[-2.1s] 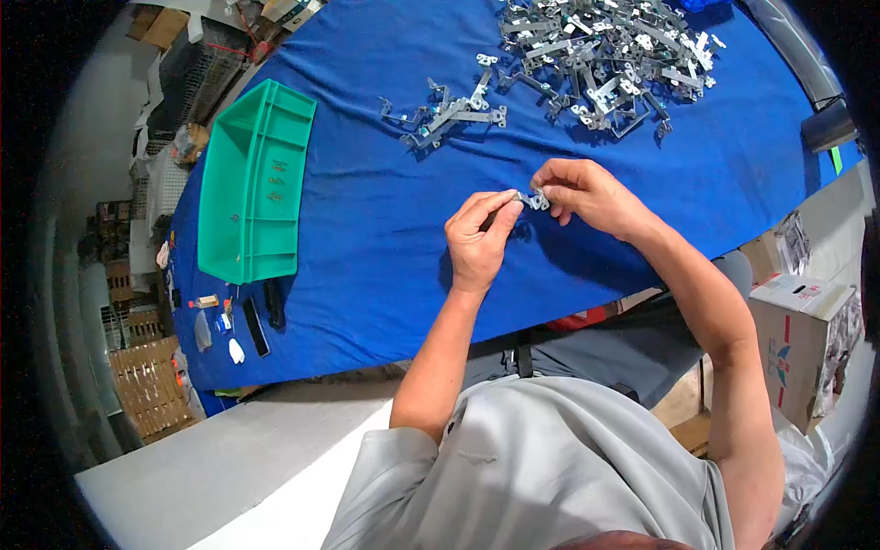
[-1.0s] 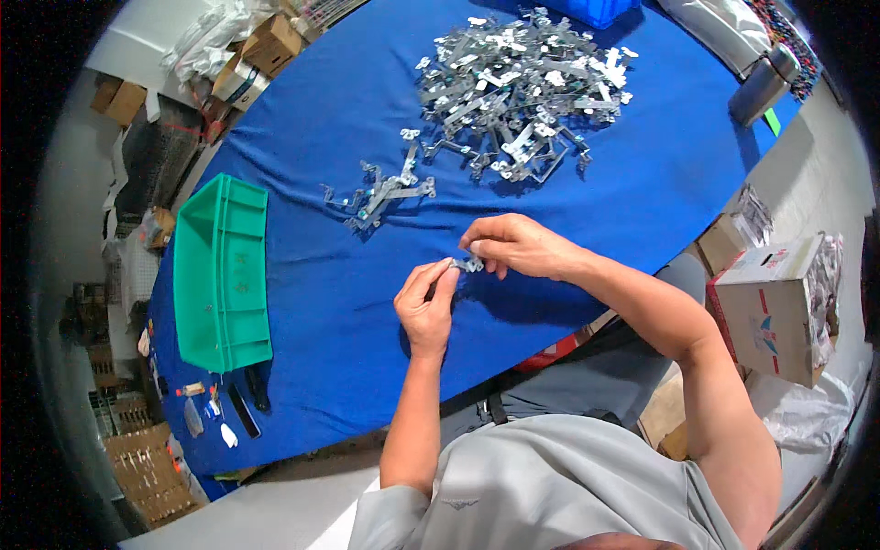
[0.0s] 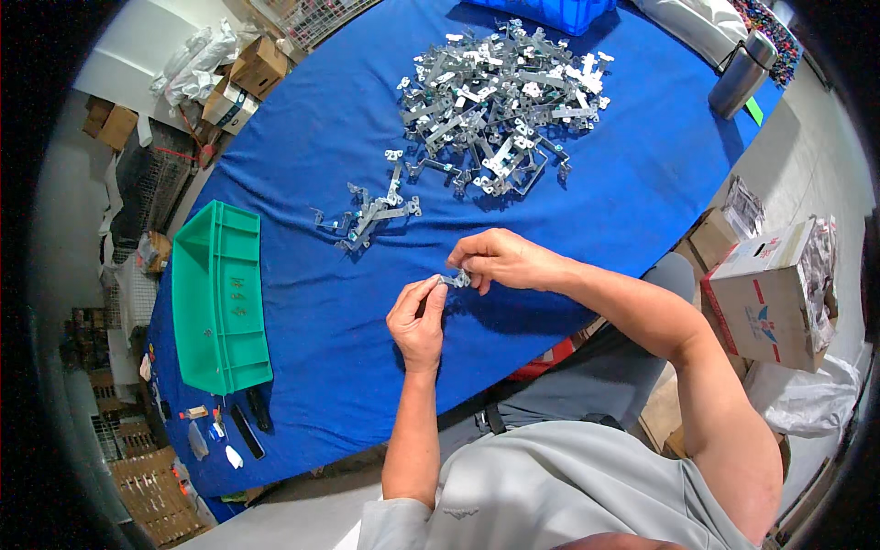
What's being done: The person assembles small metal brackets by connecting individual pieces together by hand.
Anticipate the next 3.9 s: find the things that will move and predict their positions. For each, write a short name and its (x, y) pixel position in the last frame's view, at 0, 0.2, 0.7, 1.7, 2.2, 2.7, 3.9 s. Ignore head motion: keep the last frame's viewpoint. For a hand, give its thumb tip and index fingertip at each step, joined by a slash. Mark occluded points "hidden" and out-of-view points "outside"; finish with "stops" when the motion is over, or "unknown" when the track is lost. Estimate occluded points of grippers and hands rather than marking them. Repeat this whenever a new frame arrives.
right hand: (459, 264)/(453, 268) (456, 270)/(459, 272) (465, 272)/(467, 274) (467, 272)/(468, 272) (469, 270)/(470, 272) (470, 273)/(470, 274) (461, 268)/(461, 271)

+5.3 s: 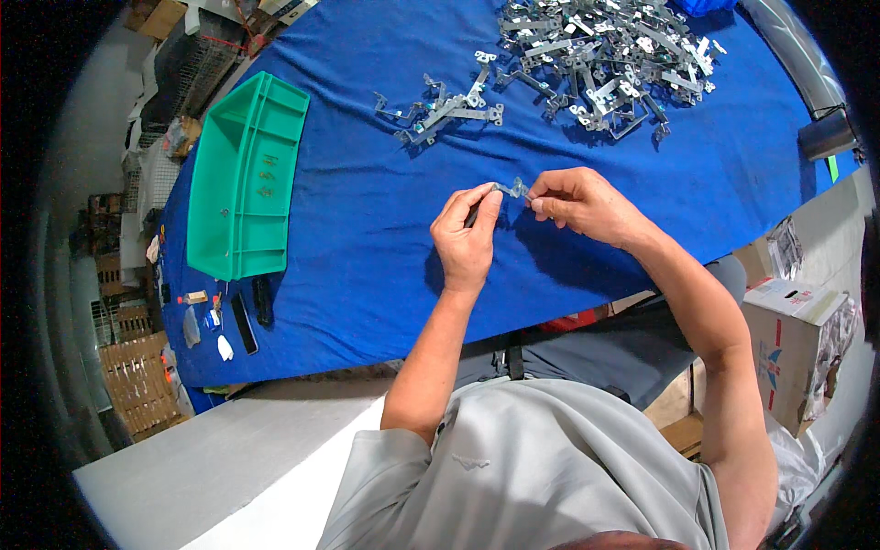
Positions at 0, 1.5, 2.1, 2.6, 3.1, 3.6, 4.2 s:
right hand: (533, 204)/(532, 210) (533, 195)/(531, 191) (535, 201)/(534, 204) (532, 199)/(537, 197) (540, 178)/(540, 184) (532, 198)/(533, 196) (539, 188)/(545, 183)

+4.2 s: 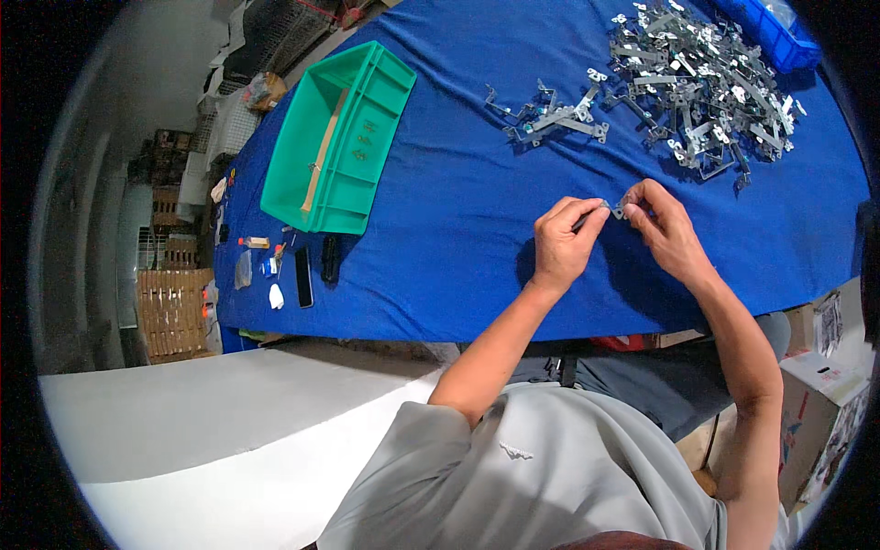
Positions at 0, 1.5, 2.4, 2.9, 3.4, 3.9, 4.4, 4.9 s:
bent silver metal bracket: (610, 208) (555, 187) (394, 143) stops
bent silver metal bracket: (496, 104) (496, 104) (483, 82) (587, 193) (598, 195) (595, 200) (607, 210) (612, 209)
thin metal pin tool: hidden hidden hidden hidden (612, 201) (612, 204) (617, 205) (634, 187)
left hand: (602, 211)/(599, 202) (542, 189)/(539, 185) (482, 96)/(486, 84) (572, 196)/(573, 180) (573, 199)/(583, 186) (579, 206)/(581, 191) (593, 221)/(594, 201) (601, 224)/(602, 206)
right hand: (627, 208)/(632, 205) (636, 195)/(640, 196) (626, 195)/(630, 197) (621, 199)/(623, 201) (618, 209)/(616, 206) (617, 213)/(617, 210) (620, 212)/(612, 205) (631, 193)/(628, 197)

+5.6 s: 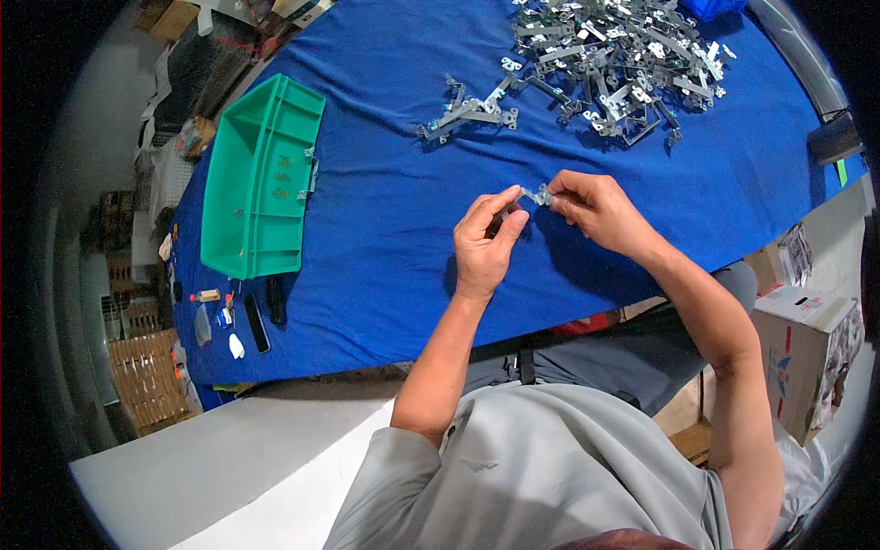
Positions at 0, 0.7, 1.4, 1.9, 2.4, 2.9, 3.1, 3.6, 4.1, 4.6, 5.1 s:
thin metal pin tool: (555, 181) (554, 194) (547, 190) hidden hidden hidden hidden (563, 180) (554, 186) (546, 192) (565, 200)
right hand: (552, 200)/(552, 204) (553, 201)/(555, 199) (555, 197)/(547, 195) (549, 196)/(550, 205) (557, 182)/(557, 190) (550, 197)/(549, 202) (553, 194)/(548, 197) (556, 171)/(554, 181) (552, 196)/(552, 205) (552, 193)/(548, 196) (558, 176)/(558, 189)

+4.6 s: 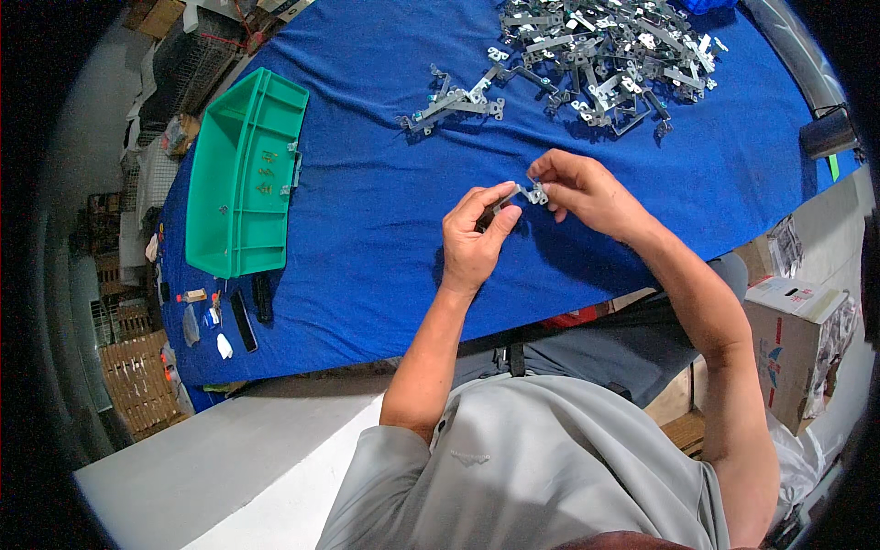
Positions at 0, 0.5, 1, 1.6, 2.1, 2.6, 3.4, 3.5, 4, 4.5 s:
thin metal pin tool: (533, 183) (553, 191) (543, 185) (531, 177) hidden hidden (534, 178) hidden hidden hidden
right hand: (540, 184)/(535, 187) (546, 167)/(546, 181) (539, 187)/(541, 195) (539, 177)/(531, 179) (540, 185)/(541, 196) (539, 186)/(539, 192) (539, 174)/(533, 183) (538, 176)/(534, 186) (540, 190)/(537, 195) (539, 180)/(532, 183)

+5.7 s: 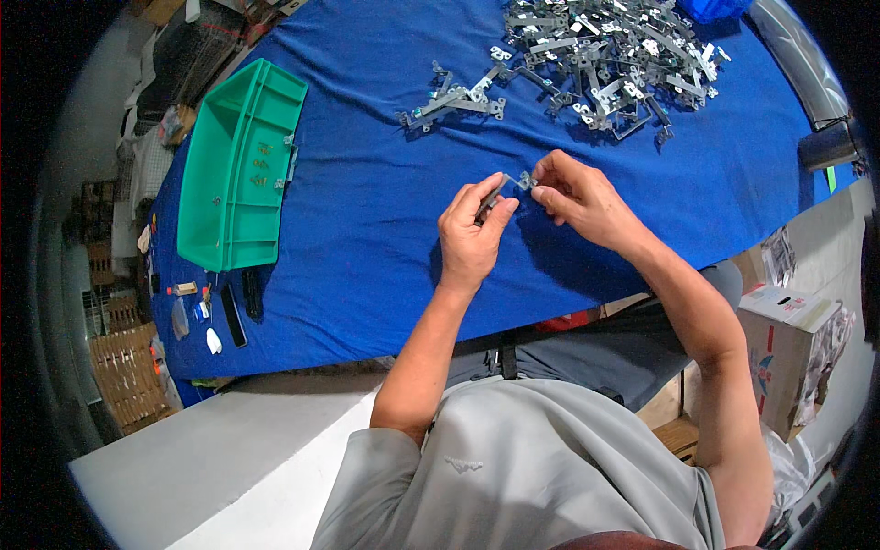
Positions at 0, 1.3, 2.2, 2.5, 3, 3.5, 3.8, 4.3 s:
right hand: (535, 188)/(538, 189) (537, 180)/(540, 172) (540, 175)/(544, 171) (535, 187)/(538, 195) stops

